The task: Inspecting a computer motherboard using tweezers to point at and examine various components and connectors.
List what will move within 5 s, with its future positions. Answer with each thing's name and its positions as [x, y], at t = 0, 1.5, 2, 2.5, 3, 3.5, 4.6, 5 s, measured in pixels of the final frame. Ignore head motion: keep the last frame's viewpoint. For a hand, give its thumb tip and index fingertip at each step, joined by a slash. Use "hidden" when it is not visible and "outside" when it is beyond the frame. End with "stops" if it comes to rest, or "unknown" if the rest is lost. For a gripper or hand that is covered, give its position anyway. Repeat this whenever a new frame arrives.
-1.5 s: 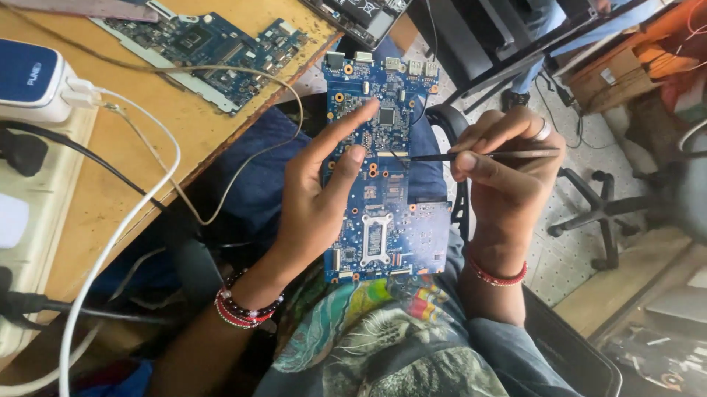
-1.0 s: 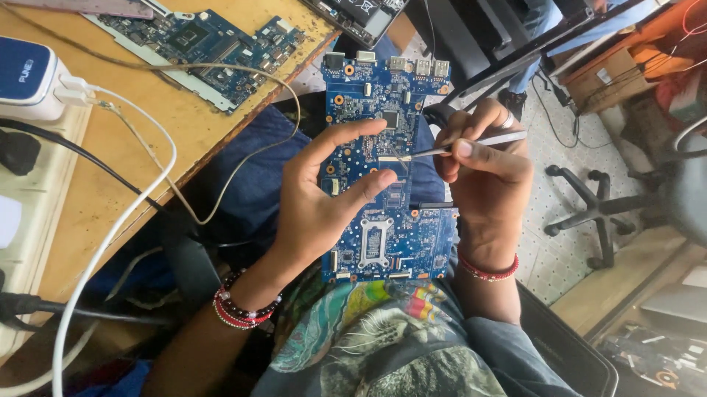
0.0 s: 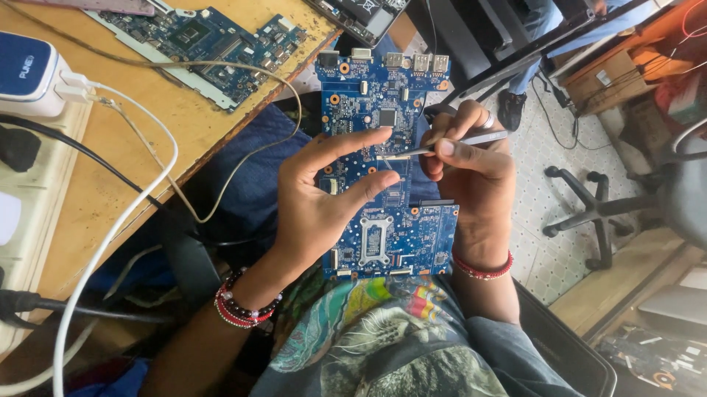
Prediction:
blue laptop motherboard with USB ports: [382, 170] [383, 181] [380, 181] [379, 181] [382, 181] stops
black metal tweezers: [451, 144] [484, 157] [471, 148] [461, 146] [452, 146] [451, 145] [471, 158] [472, 147]
left hand: [396, 179]/[385, 135] [364, 151]/[376, 120] [375, 159]/[385, 134] [381, 162]/[390, 141] [380, 162]/[391, 144] [380, 163]/[388, 159] stops
right hand: [438, 150]/[455, 146] [455, 155]/[489, 157] [457, 152]/[476, 147] [451, 149]/[467, 144] [442, 153]/[457, 145] [445, 148]/[459, 143] [444, 160]/[473, 155] [457, 149]/[484, 147]

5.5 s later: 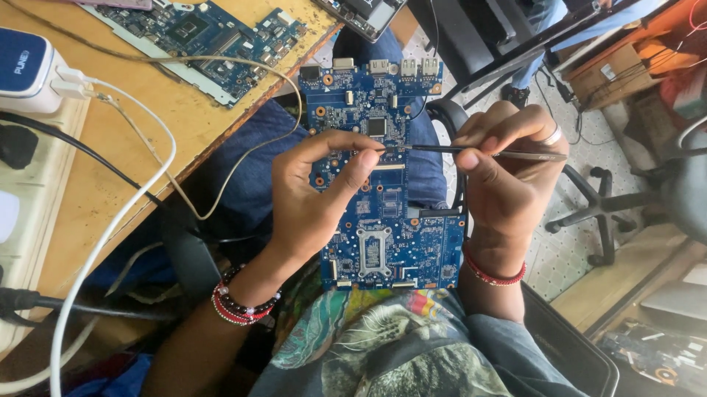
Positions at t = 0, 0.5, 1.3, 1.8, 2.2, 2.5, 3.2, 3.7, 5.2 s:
blue laptop motherboard with USB ports: [378, 176] [376, 176] [377, 180] [376, 183] [376, 193] [377, 196] [374, 196] [375, 196] [370, 188]
black metal tweezers: [486, 152] [496, 153] [486, 143] [492, 143] [465, 139] stops
left hand: [370, 156]/[378, 150] [374, 157]/[377, 155] [384, 162]/[381, 169] [367, 156]/[382, 136] [366, 167]/[380, 134] [369, 165]/[383, 137] [369, 165]/[381, 138] [377, 173]/[383, 137] [369, 158]/[371, 124]
right hand: [458, 155]/[492, 152] [474, 150]/[501, 136] [452, 156]/[465, 143] [449, 152]/[463, 147] [429, 152]/[439, 145] [429, 151]/[437, 147] [427, 154]/[433, 147] [428, 154]/[435, 147] [430, 153]/[441, 141]

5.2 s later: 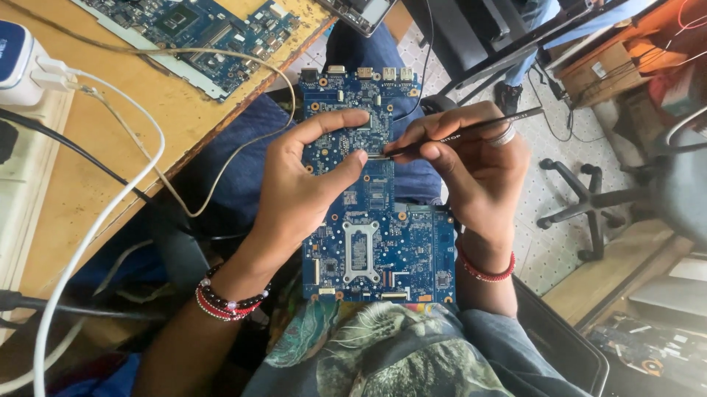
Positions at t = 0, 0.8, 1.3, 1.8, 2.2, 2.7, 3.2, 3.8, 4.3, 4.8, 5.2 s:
blue laptop motherboard with USB ports: [366, 183] [363, 178] [363, 177] [361, 174] [360, 174] [358, 174] [355, 170] [355, 171] [355, 172] [351, 173] [358, 175]
black metal tweezers: [462, 133] [459, 135] [457, 133] [455, 135] [456, 133] [450, 136] [449, 151] [448, 156] [446, 156] [441, 161] [446, 162]
left hand: [365, 152]/[366, 117] [362, 152]/[361, 109] [361, 152]/[361, 109] [359, 151]/[361, 107] [352, 154]/[357, 101] [349, 153]/[354, 102] [347, 149]/[350, 95] [346, 150]/[349, 96] [347, 151]/[350, 97] [350, 152]/[351, 98] [352, 153]/[354, 99]
right hand: [427, 147]/[438, 135] [423, 147]/[433, 135] [422, 147]/[433, 134] [421, 145]/[430, 134] [420, 145]/[431, 134] [415, 151]/[425, 138] [415, 158]/[410, 153] [414, 164]/[415, 155] [410, 163]/[410, 155] [410, 168]/[406, 165] [412, 168]/[407, 164]

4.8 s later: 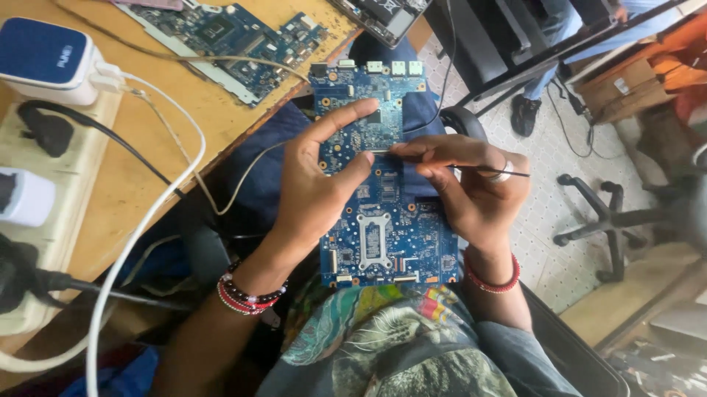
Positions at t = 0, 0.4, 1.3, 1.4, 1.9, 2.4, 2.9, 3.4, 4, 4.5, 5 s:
black metal tweezers: [464, 165] [469, 167] [477, 186] [479, 188] [488, 188] [490, 165] [489, 156] [493, 149] [488, 150] [499, 143] [489, 141]
left hand: [376, 155]/[380, 105] [378, 156]/[382, 105] [378, 160]/[382, 97] [380, 157]/[383, 97] [381, 157]/[384, 100] [375, 153]/[376, 95] [380, 157]/[382, 100] [374, 166]/[390, 108] [373, 157]/[382, 103] [388, 159]/[392, 136] [389, 152]/[393, 156]
right hand: [434, 171]/[430, 169] [435, 171]/[430, 168] [446, 188]/[435, 179] [450, 190]/[437, 182] [447, 189]/[445, 178] [452, 170]/[466, 161] [450, 161]/[461, 152] [454, 155]/[466, 148] [450, 155]/[458, 150] [462, 146]/[473, 145] [455, 146]/[466, 141]

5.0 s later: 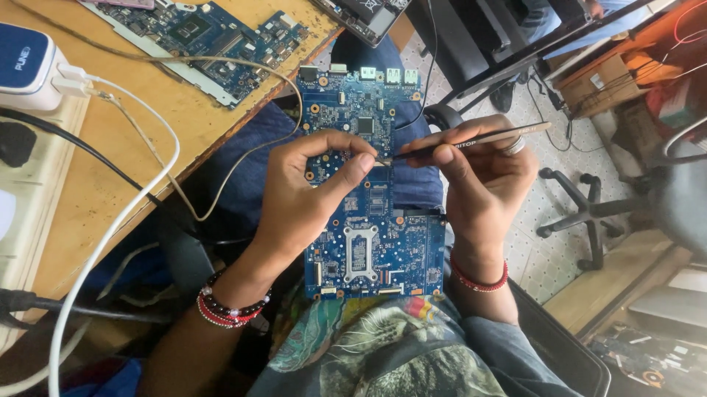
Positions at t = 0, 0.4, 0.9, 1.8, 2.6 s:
blue laptop motherboard with USB ports: [365, 183] [364, 184] [365, 185] [366, 186] [375, 206]
left hand: [369, 155]/[374, 159] [369, 158]/[369, 164] [369, 159]/[368, 167] [366, 152]/[379, 143] [359, 167]/[386, 139]

